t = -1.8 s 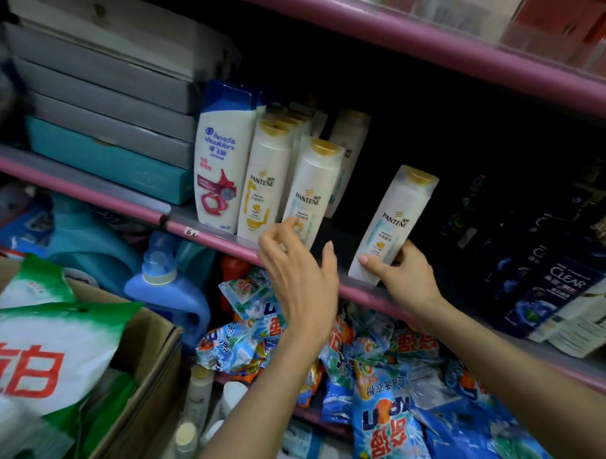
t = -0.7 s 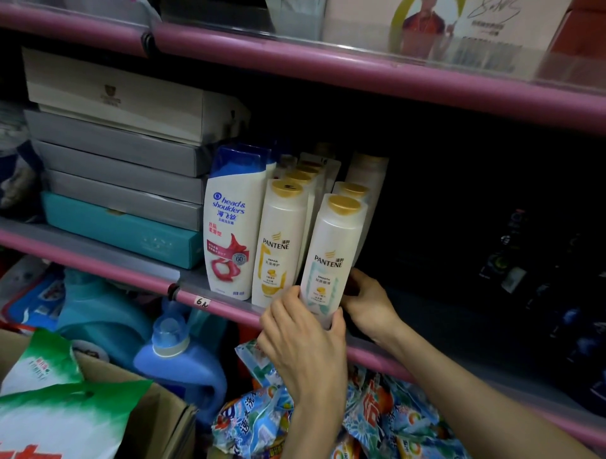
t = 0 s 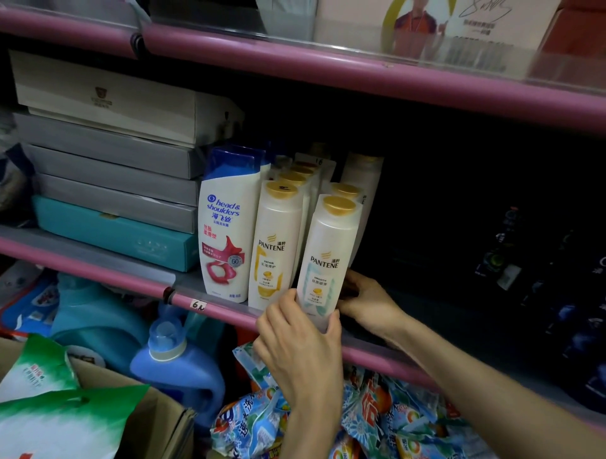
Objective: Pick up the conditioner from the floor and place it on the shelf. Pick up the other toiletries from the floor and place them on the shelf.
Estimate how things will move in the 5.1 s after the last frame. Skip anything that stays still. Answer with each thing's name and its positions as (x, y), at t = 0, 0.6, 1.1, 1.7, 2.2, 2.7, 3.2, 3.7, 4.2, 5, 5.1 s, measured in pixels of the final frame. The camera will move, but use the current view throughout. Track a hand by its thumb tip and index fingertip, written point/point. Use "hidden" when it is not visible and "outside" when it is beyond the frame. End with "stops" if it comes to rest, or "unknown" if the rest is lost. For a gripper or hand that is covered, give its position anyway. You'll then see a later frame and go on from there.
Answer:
small white Pantene bottle with gold cap: (351, 227) (349, 198) (349, 198) (347, 215) (347, 214) (347, 213) (352, 262) stops
large white Pantene bottle with gold cap: (363, 189) (360, 183) (350, 185) stops
left hand: (341, 319)/(298, 299) (350, 337)/(306, 306) (344, 331)/(303, 305) (342, 330)/(302, 304) (343, 328)/(304, 304) (342, 324)/(301, 303) (313, 343)/(298, 323) outside outside outside outside
right hand: (323, 304)/(321, 275) (338, 249)/(346, 245) (325, 269)/(333, 250) (323, 282)/(330, 255) (323, 285)/(328, 256) (321, 285)/(328, 256) (358, 288)/(371, 265) outside outside outside outside

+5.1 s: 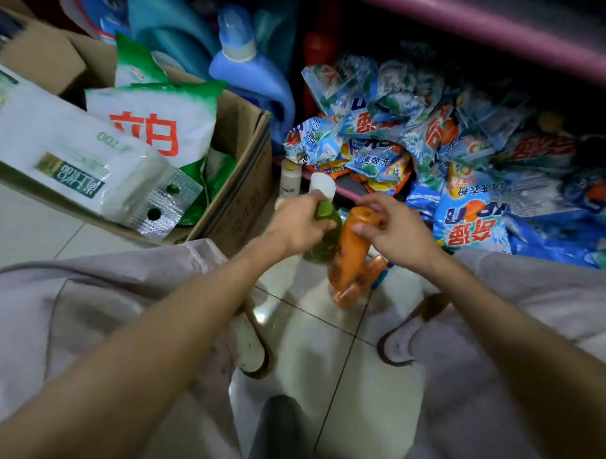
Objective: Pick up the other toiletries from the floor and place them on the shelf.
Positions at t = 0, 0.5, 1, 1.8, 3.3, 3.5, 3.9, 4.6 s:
green Rejoice bottle: (324, 234) (360, 60) (364, 12) (404, 58) outside outside outside outside
orange Rejoice bottle: (351, 249) outside outside outside outside outside outside outside
left hand: (334, 221)/(328, 202) outside outside outside outside outside outside outside
right hand: (352, 226)/(354, 204) outside outside (370, 73)/(387, 33) outside outside outside outside

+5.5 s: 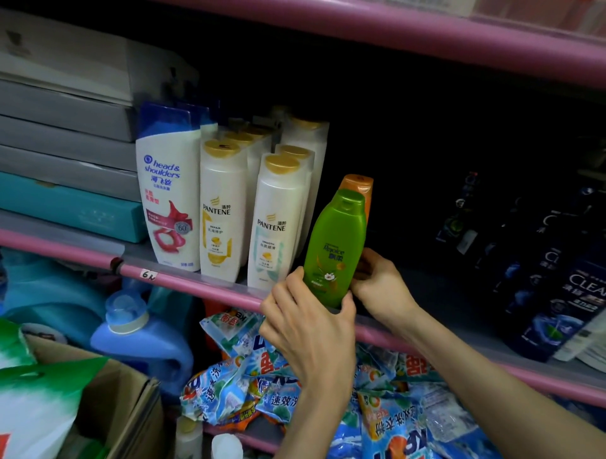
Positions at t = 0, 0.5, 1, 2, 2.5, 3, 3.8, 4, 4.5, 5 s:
green Rejoice bottle: outside outside outside outside outside outside outside outside outside (303, 457)
orange Rejoice bottle: outside outside outside outside outside outside outside outside (489, 351) (457, 302)
left hand: (350, 298)/(304, 278) (351, 299)/(301, 275) (352, 296)/(301, 273) (344, 297)/(297, 271) (270, 421)/(268, 407) outside outside outside (202, 437)/outside (210, 415)/(215, 455)
right hand: (338, 277)/(338, 261) (336, 281)/(333, 260) (337, 280)/(332, 260) (345, 282)/(340, 260) (337, 392)/(331, 381) outside outside outside (600, 391)/outside (390, 406)/(394, 381)

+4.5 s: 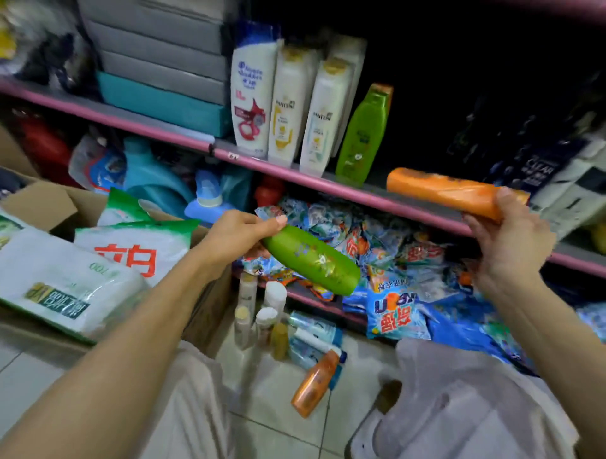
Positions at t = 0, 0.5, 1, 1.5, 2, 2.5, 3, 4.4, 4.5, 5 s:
green Rejoice bottle: (311, 257) (328, 238) (325, 262) (335, 273) (415, 217) (401, 141) (401, 125) (383, 102) stops
left hand: (286, 218)/(278, 239) (294, 201)/(294, 224) (295, 206)/(301, 217) (305, 214)/(316, 224) (408, 253)/(395, 224) (403, 194)/(383, 143) (383, 162)/(345, 130) (372, 176)/(338, 160) stops
right hand: (500, 191)/(499, 203) (387, 208)/(393, 207) (329, 279)/(327, 270) (333, 291)/(333, 279) (390, 235)/(384, 212) (390, 164)/(393, 145) (388, 138)/(400, 126) (366, 160)/(365, 150) stops

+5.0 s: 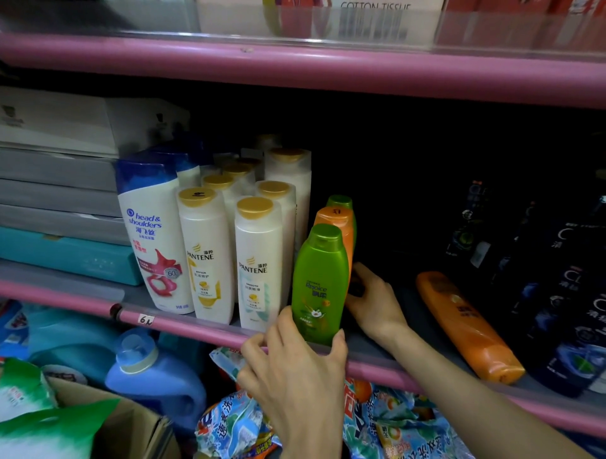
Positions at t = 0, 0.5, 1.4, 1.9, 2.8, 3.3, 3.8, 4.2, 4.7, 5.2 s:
green Rejoice bottle: (345, 218) (344, 208) (344, 208) (346, 217) (340, 204) stops
orange Rejoice bottle: (470, 326) (470, 326) (470, 326) (470, 326) (449, 311) (480, 340) (499, 448) outside outside outside
left hand: (350, 333)/(297, 310) (351, 345)/(297, 322) (350, 349)/(296, 324) (350, 348)/(296, 322) (395, 353)/(397, 340) (456, 403)/(416, 312) outside/(431, 443) outside outside outside
right hand: (336, 289)/(336, 275) (334, 304)/(337, 284) (335, 308)/(327, 287) (338, 278)/(336, 262) (449, 351)/(446, 299) (488, 316)/(483, 327) (598, 364)/(482, 388) (542, 387)/(449, 401) (491, 354)/(446, 388) (482, 348)/(431, 374)

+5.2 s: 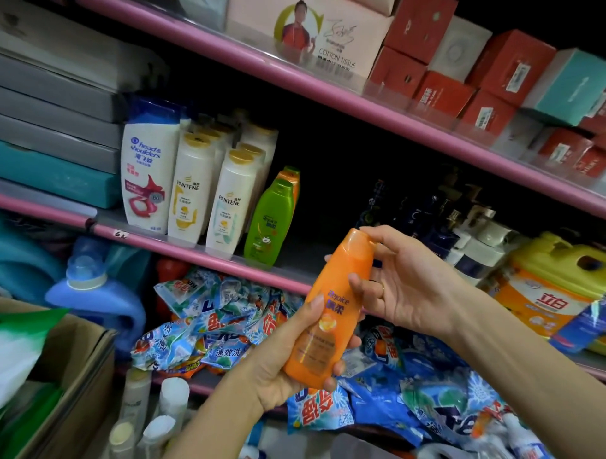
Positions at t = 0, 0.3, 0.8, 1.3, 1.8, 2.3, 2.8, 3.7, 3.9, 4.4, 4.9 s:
orange Rejoice bottle: (330, 309) (332, 298) (331, 227) (315, 210) (304, 191) (299, 186) (297, 182) (298, 173) hidden hidden hidden
yellow bottle: (183, 440) (183, 440) (183, 440) (183, 440) (183, 440) (183, 440) (183, 440) (183, 440) (183, 440) (171, 449) (178, 456)
left hand: (328, 303)/(361, 324) (345, 273)/(378, 312) (285, 247)/(259, 235) (286, 274)/(254, 249) (293, 277)/(256, 248) (290, 273)/(257, 248) (289, 271)/(255, 249) (240, 290)/(240, 289) (174, 348)/(175, 351) (132, 443)/(137, 410) (119, 449)/(128, 430)
right hand: (355, 231)/(333, 251) (328, 288)/(326, 297) (322, 239)/(337, 220) (301, 235)/(313, 222) (286, 228)/(291, 218) (281, 227)/(282, 218) (280, 228)/(282, 218) (305, 244)/(303, 234) (242, 305)/(237, 301) (173, 456)/(177, 415) (185, 452)/(192, 436)

